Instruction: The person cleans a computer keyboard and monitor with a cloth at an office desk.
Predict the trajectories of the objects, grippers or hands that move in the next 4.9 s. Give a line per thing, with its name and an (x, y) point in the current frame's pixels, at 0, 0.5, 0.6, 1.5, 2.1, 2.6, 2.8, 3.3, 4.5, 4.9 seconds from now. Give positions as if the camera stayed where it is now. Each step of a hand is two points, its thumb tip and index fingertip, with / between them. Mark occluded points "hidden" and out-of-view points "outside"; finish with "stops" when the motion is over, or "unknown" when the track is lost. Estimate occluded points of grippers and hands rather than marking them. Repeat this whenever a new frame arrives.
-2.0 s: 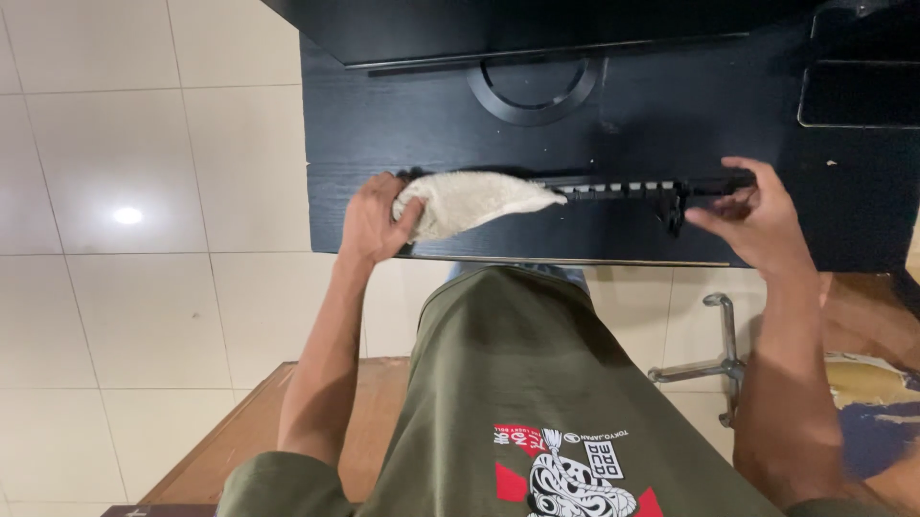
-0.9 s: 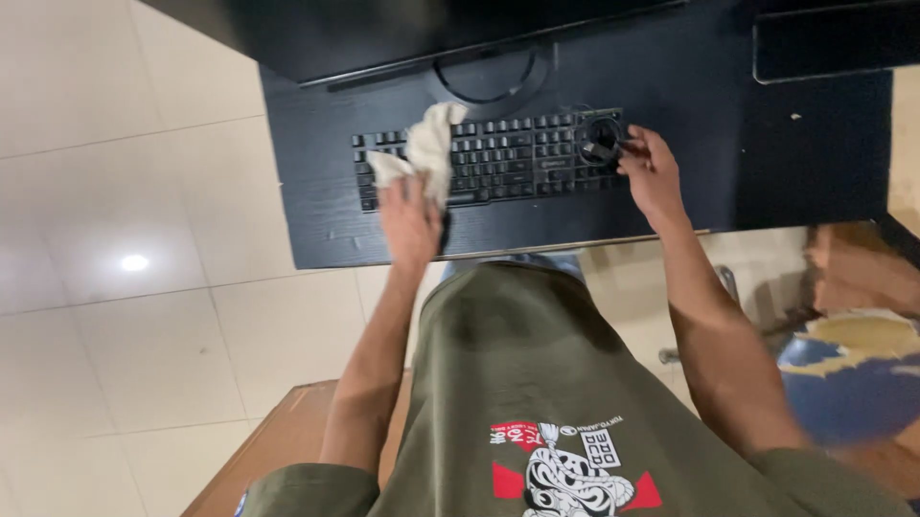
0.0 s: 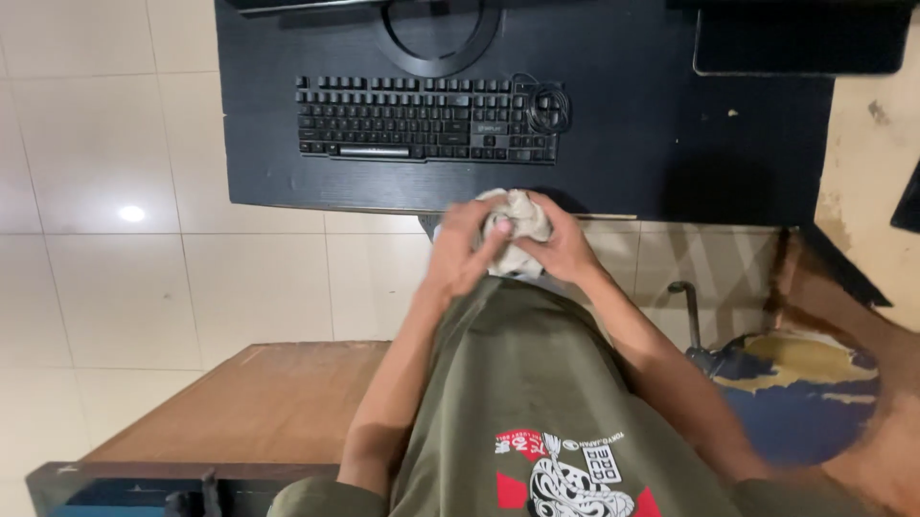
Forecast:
black computer keyboard: (428, 119) (442, 120) (438, 120) (349, 132) (364, 126) (360, 123) (362, 124) (361, 123) (367, 139) (332, 108)
white cleaning cloth: (515, 230) (632, 224) (623, 223) (577, 86) (565, 148) (566, 207) (572, 141) (566, 189) (599, 130) (540, 131)
left hand: (507, 228)/(504, 200) (418, 182)/(409, 86) (414, 178)/(412, 83) (370, 177)/(317, 119) (381, 126)/(351, 96) (379, 124)/(354, 97) (380, 125)/(355, 98) (377, 124)/(351, 97) (390, 202)/(369, 103) (371, 185)/(328, 77)
right hand: (514, 242)/(519, 196) (629, 212)/(654, 196) (624, 210)/(650, 193) (542, 98)/(546, 41) (530, 160)/(518, 115) (540, 216)/(522, 187) (541, 152)/(527, 115) (538, 209)/(525, 169) (574, 130)/(574, 83) (497, 132)/(499, 95)

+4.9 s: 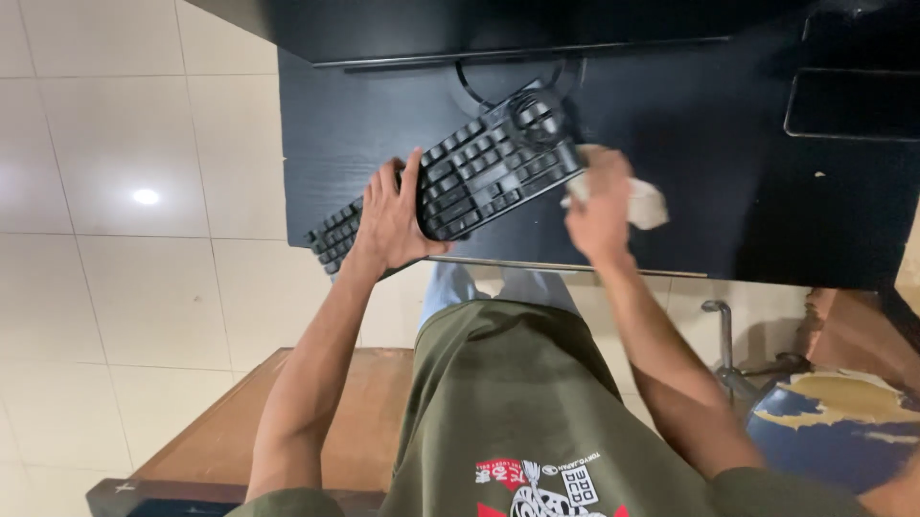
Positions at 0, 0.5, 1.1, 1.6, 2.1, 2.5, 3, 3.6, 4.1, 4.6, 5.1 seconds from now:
black computer keyboard: (431, 194) (416, 175) (430, 136) (454, 118) (457, 114) (458, 128) (464, 124) (475, 131) (470, 141) (448, 138) (414, 134)
white cleaning cloth: (621, 194) (639, 189) (583, 203) (494, 206) (507, 191) (497, 191) (503, 197) (449, 207) (461, 215) (467, 191) (352, 197)
left hand: (448, 249)/(413, 146) (398, 250)/(405, 112) (397, 193)/(446, 91) (430, 142)/(456, 89) (435, 124)/(461, 98) (426, 141)/(457, 111) (433, 134)/(466, 108) (450, 141)/(480, 112) (433, 154)/(470, 117) (400, 149)/(442, 109) (371, 152)/(415, 106)
right hand: (573, 191)/(579, 155) (603, 161)/(622, 133) (561, 202)/(566, 163) (466, 224)/(456, 179) (474, 192)/(482, 152) (459, 199)/(470, 148) (474, 189)/(489, 149) (421, 207)/(425, 164) (416, 207)/(428, 167) (416, 197)/(407, 173) (341, 220)/(318, 205)

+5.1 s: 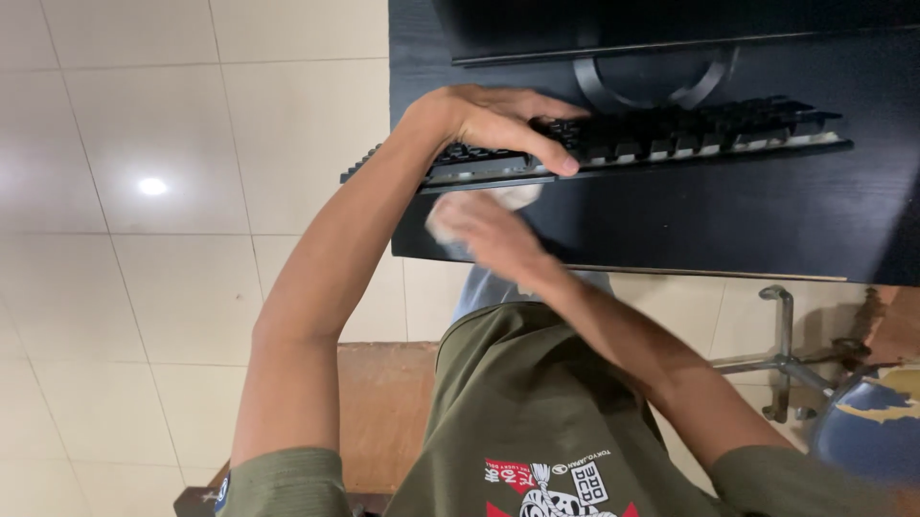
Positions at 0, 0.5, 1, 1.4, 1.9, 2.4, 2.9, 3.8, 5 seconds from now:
black computer keyboard: (578, 146) (570, 143) (579, 140) (608, 146) (572, 191) (558, 217) (568, 192) (562, 215) (562, 215)
white cleaning cloth: (477, 208) (456, 210) (805, 239) (585, 201) (812, 227) (864, 245) (868, 221) (801, 128) (904, 131)
left hand: (567, 175)/(579, 114) (559, 168)/(569, 113) (569, 177)/(578, 114) (605, 189)/(614, 119) (568, 259)/(608, 146) (571, 270)/(601, 181) (581, 246)/(610, 159) unknown
right hand: (465, 232)/(442, 218) (428, 256)/(398, 237) (760, 231)/(789, 195) (533, 226)/(525, 188) (766, 213)/(793, 186) (835, 231)/(866, 206) (820, 215)/(860, 182) (749, 152)/(731, 123) (899, 112)/outside

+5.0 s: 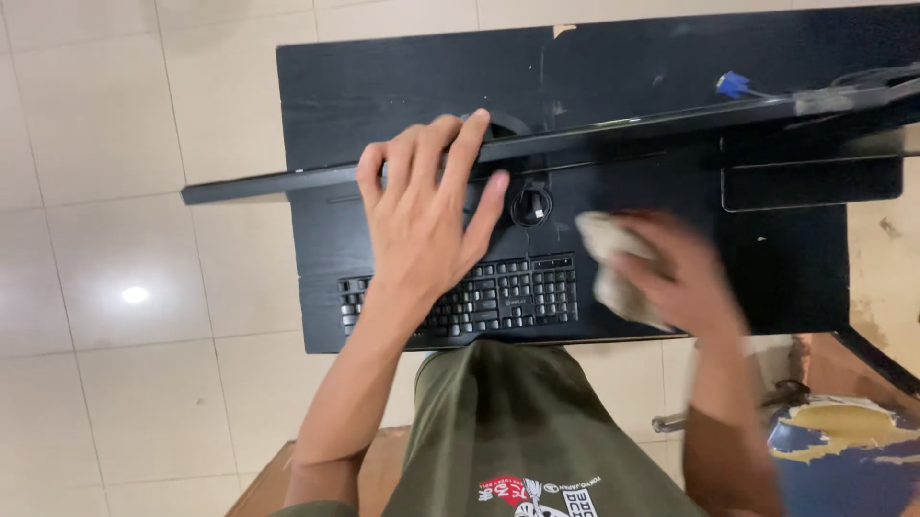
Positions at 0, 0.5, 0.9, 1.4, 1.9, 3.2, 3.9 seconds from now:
white cleaning cloth: (624, 269) (700, 146) (486, 204) (561, 181) (743, 146) (572, 214) (333, 271)
left hand: (498, 173)/(471, 123) (371, 227)/(301, 186) (316, 189)/(302, 235) (289, 203)/(290, 241) (289, 184)/(288, 219) (134, 238)/(248, 228) (90, 291)/(141, 190)
right hand: (619, 255)/(620, 217) (671, 155)/(677, 124) (349, 223)/(349, 188) (509, 219)/(506, 174) (719, 169)/(734, 102) (535, 179)/(543, 177) (217, 273)/(228, 253)

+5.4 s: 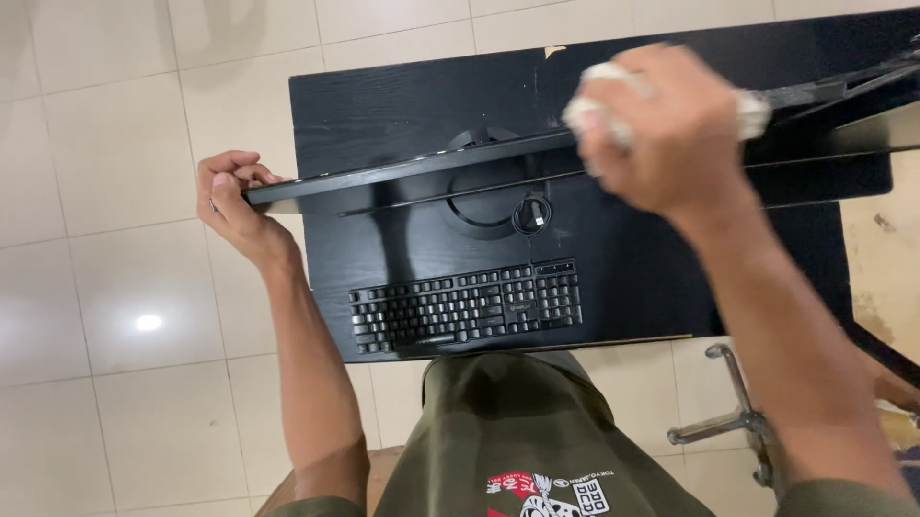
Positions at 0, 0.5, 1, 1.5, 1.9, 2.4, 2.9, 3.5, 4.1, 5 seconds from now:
white cleaning cloth: (632, 115) (698, 92) (593, 119) (596, 114) (716, 93) (547, 118) (734, 86) (694, 96) (654, 138) (528, 189)
left hand: (220, 174)/(251, 162) (278, 178)/(289, 140) (491, 157)/(448, 152) (486, 157)/(438, 159) (486, 155)/(435, 165) (480, 157)/(437, 155) (492, 153)/(427, 155) (494, 161)/(431, 151) (516, 125)/(453, 148) (529, 146)/(459, 144)
right hand: (592, 121)/(595, 94) (684, 93)/(673, 82) (538, 126)/(539, 108) (555, 135)/(550, 95) (684, 83)/(688, 74) (515, 141)/(519, 101) (706, 93)/(707, 81) (672, 104)/(691, 61) (663, 128)/(727, 114) (552, 170)/(574, 167)

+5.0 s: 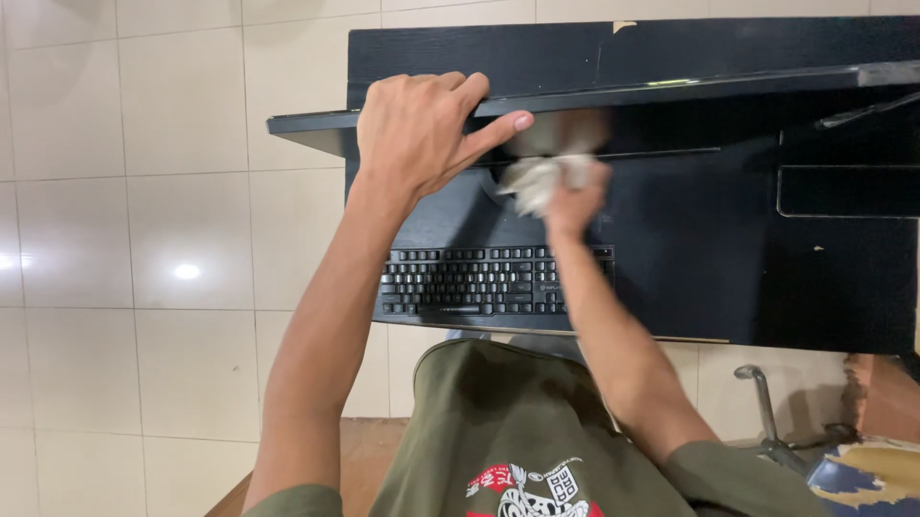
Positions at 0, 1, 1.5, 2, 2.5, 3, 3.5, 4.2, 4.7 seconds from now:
white cleaning cloth: (543, 181) (456, 218) (461, 211) (711, 156) (688, 163) (539, 181) (671, 167) (556, 214) (543, 242)
left hand: (527, 124)/(459, 117) (517, 120)/(452, 121) (515, 120)/(453, 120) (513, 116)/(447, 119) (520, 124)/(454, 125) (522, 125)/(455, 125) (521, 124)/(451, 127) (520, 129)/(458, 121) (469, 219)/(467, 206)
right hand: (570, 163)/(592, 162) (488, 167)/(497, 158) (505, 169)/(522, 161) (754, 142)/(762, 143) (732, 150)/(762, 150) (538, 188)/(554, 171) (707, 155)/(751, 151) (578, 199)/(599, 199) (573, 239)/(589, 243)

